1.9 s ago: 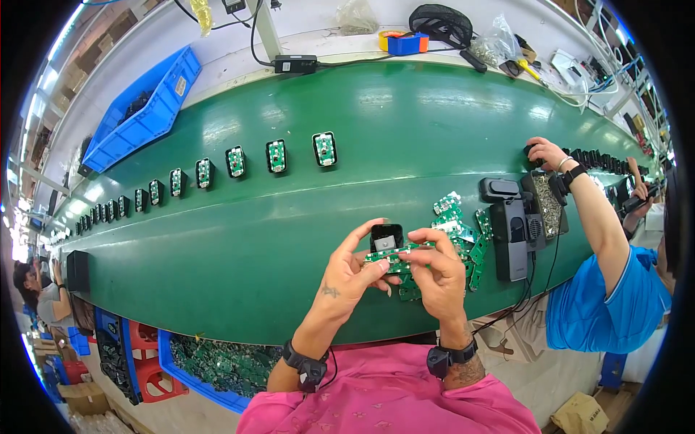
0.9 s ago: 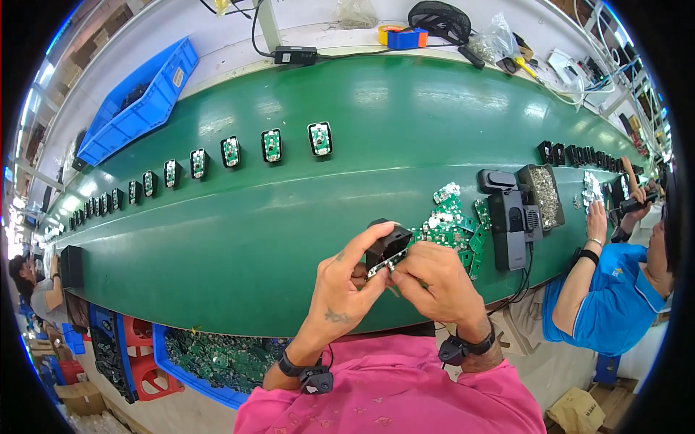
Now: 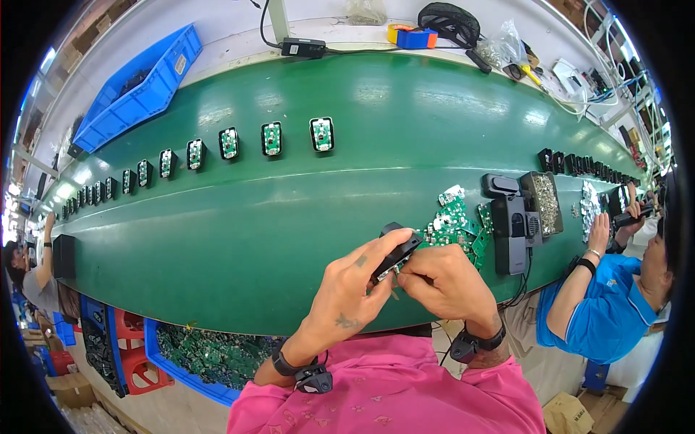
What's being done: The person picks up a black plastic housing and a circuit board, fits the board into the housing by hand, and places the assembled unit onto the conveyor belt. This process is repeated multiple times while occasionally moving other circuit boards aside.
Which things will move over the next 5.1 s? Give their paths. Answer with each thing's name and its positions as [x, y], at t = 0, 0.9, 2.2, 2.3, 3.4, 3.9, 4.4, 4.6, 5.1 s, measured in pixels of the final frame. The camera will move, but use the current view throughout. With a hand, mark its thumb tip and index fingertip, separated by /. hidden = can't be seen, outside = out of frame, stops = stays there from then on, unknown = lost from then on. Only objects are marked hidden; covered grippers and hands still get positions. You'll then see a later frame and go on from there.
black plastic housing: [395, 250] [369, 253] [387, 245] [387, 245] [415, 243] [390, 235] [358, 133] stops
green circuit board: [393, 268] [376, 268] [386, 250] [386, 250] hidden [376, 231] [366, 189] [362, 172] [351, 133]
black plastic housing: [545, 159] [545, 159] [545, 159] [545, 159] [545, 159] [545, 159] [545, 159] [545, 159] [515, 155]
left hand: [388, 273]/[405, 228] [376, 278]/[370, 234] [383, 257]/[379, 227] [382, 254]/[378, 226] [352, 228]/[382, 212] [388, 229]/[373, 202] [365, 131]/[340, 123] [357, 127]/[325, 115] [362, 274]/[352, 245]
right hand: [408, 281]/[410, 281] [403, 260]/[406, 264] [394, 251]/[403, 254] [395, 249]/[401, 248] [395, 268]/[411, 219] [386, 264]/[398, 212] outside/[417, 430] [479, 412]/[466, 409] [520, 165]/[528, 150]

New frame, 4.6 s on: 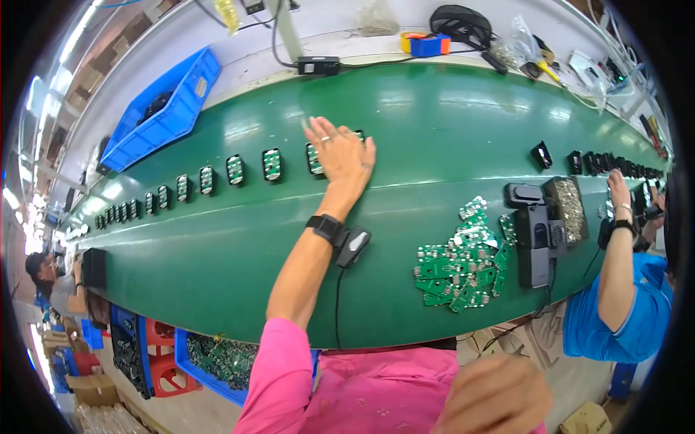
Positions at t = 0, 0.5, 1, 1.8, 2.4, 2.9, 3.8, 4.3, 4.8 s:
green circuit board: [358, 189] [345, 150] stops
black plastic housing: [541, 155] [534, 154] [394, 294] [391, 284] [384, 269] [397, 267] [402, 239] [411, 241] [413, 233]
green circuit board: hidden hidden hidden hidden [415, 289] [400, 283] [407, 253] [411, 260] [422, 249]
left hand: [362, 140]/[329, 130] [368, 292]/[355, 263] [411, 309]/[403, 279] [398, 308]/[402, 303] [390, 287]/[397, 283] [397, 295]/[397, 253] [400, 267]/[387, 229] [404, 273]/[402, 229] [406, 268]/[410, 231]
right hand: outside [539, 164]/[547, 147] [399, 320]/[408, 294] [420, 304]/[423, 294] [433, 282]/[429, 276] [411, 283]/[416, 272] [420, 264]/[422, 262] [425, 275]/[430, 272] [420, 271]/[427, 268]

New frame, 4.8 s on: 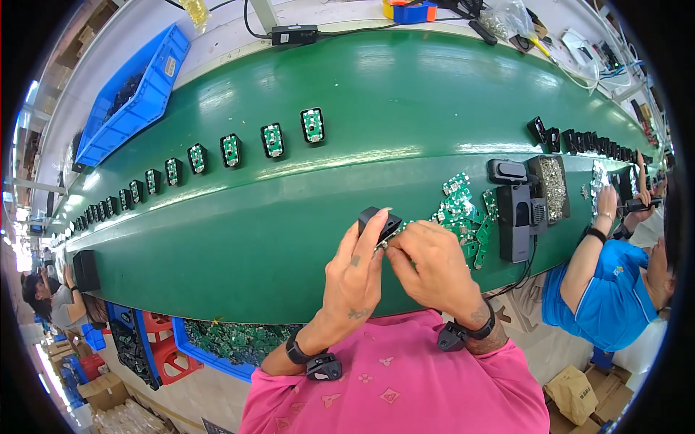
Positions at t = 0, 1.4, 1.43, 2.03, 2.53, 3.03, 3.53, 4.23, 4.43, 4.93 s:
black plastic housing: [378, 225] [388, 219] [388, 219] [397, 231] [357, 132] [366, 125] [366, 125] [371, 128] [412, 121] [367, 115]
green circuit board: [390, 237] [393, 238] [393, 238] [370, 167] [357, 131] [366, 124] [366, 124] [365, 120] stops
black plastic housing: [536, 130] [536, 130] [536, 130] [536, 130] [536, 130] [533, 135] [427, 235] [364, 244] [379, 241] [387, 239]
left hand: [377, 250]/[380, 213] [371, 238]/[375, 203] [373, 237]/[376, 202] [385, 244]/[383, 222] [348, 126]/[349, 116] [385, 196]/[366, 165] [416, 251]/[414, 214] [388, 245]/[370, 211] [402, 241]/[389, 207] [401, 244]/[392, 211]
right hand: [392, 253]/[398, 251] [395, 238]/[404, 248] [396, 236]/[406, 245] [396, 249]/[392, 211] [448, 179]/[454, 159] [534, 138]/[540, 130] [414, 237]/[423, 231] [372, 112]/[364, 109] [423, 107]/[396, 102] [360, 124]/[371, 100]

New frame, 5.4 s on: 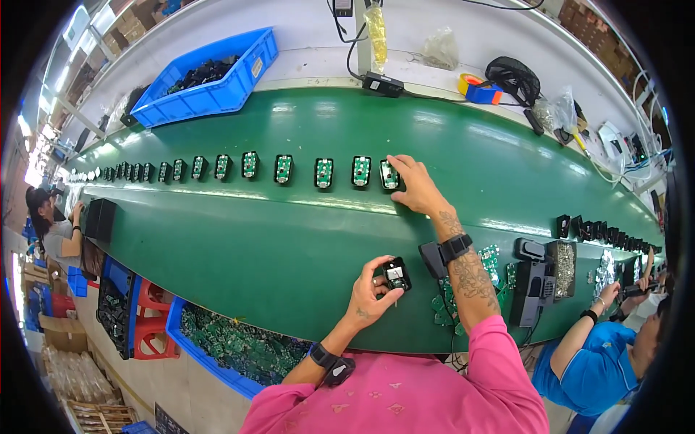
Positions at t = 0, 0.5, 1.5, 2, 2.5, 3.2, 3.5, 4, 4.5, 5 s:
black plastic housing: [395, 276] [397, 274] [401, 274] [410, 274] [419, 283] [438, 278] [440, 276] [447, 277] stops
green circuit board: hidden hidden hidden hidden hidden [477, 283] [427, 288] [424, 289] [420, 287] [416, 287]
left hand: [400, 293]/[388, 258] [401, 292]/[390, 259] [403, 289]/[390, 254] [403, 296]/[389, 260] [401, 293]/[401, 298] [421, 284]/[429, 280] [416, 288]/[426, 282] [423, 299]/[425, 265] [426, 296]/[428, 269] [422, 295]/[426, 270]
right hand: [394, 201]/[391, 158] [402, 191]/[399, 170] [391, 189]/[394, 156] [406, 280]/[411, 280] [491, 273]/[501, 270] [492, 286]/[491, 276] [442, 291]/[443, 284] [435, 295]/[438, 287] [430, 289]/[429, 283] [425, 292]/[425, 285]

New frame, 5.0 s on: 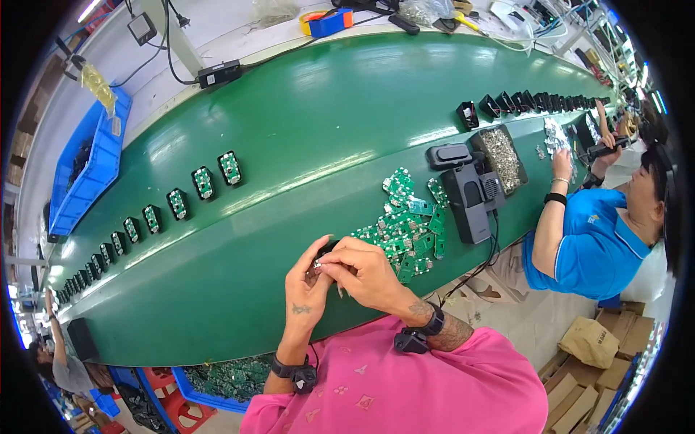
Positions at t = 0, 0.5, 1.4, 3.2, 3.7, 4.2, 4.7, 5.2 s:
black plastic housing: [327, 253] [317, 247] [312, 256] [319, 264] [318, 276] [316, 267] [281, 189] [248, 168]
green circuit board: [319, 264] [323, 259] [323, 265] [318, 266] [318, 276] [294, 222] [281, 188] [248, 167]
left hand: [333, 267]/[326, 238] [327, 267]/[320, 240] [324, 274]/[325, 246] [319, 269]/[315, 242] [316, 269]/[312, 251] [316, 271]/[311, 257] [294, 254]/[283, 241] [295, 259]/[295, 254]
right hand: [328, 266]/[324, 258] [342, 267]/[345, 264] [337, 271]/[340, 270] [332, 259]/[344, 263] [328, 272]/[316, 240] [327, 263]/[314, 240] [283, 185]/[282, 172] [327, 124]/[341, 102]

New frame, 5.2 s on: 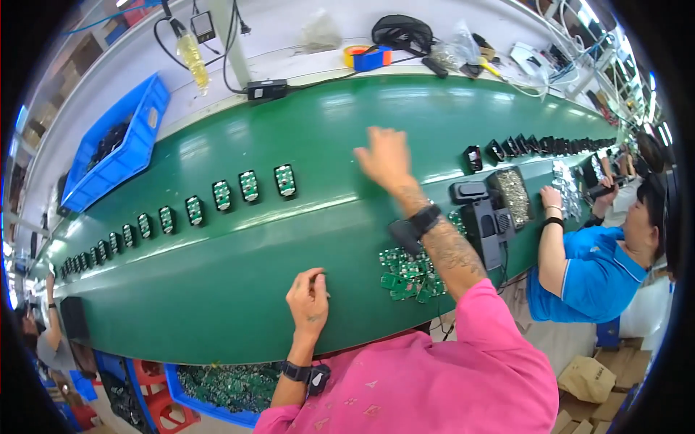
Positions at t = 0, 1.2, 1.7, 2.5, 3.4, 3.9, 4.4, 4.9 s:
black plastic housing: [472, 158] [345, 269] [355, 265] [373, 263] [382, 261] [380, 253] [376, 254] [381, 256]
green circuit board: hidden [432, 213] [401, 239] [373, 273] [372, 273] [375, 273] [380, 264] [376, 270]
left hand: [319, 275]/[319, 271] [357, 276]/[346, 253] [360, 271]/[365, 270] [370, 279]/[364, 249] [379, 274]/[371, 247] [373, 277]/[371, 245] [373, 280]/[377, 249] [378, 282]/[368, 248]
right hand: [363, 152]/[377, 133] [433, 225]/[443, 211] [408, 251]/[410, 238] [382, 281]/[382, 264] [380, 272]/[379, 264] [386, 280]/[389, 278] [383, 277]/[388, 277] [388, 269]/[388, 266]

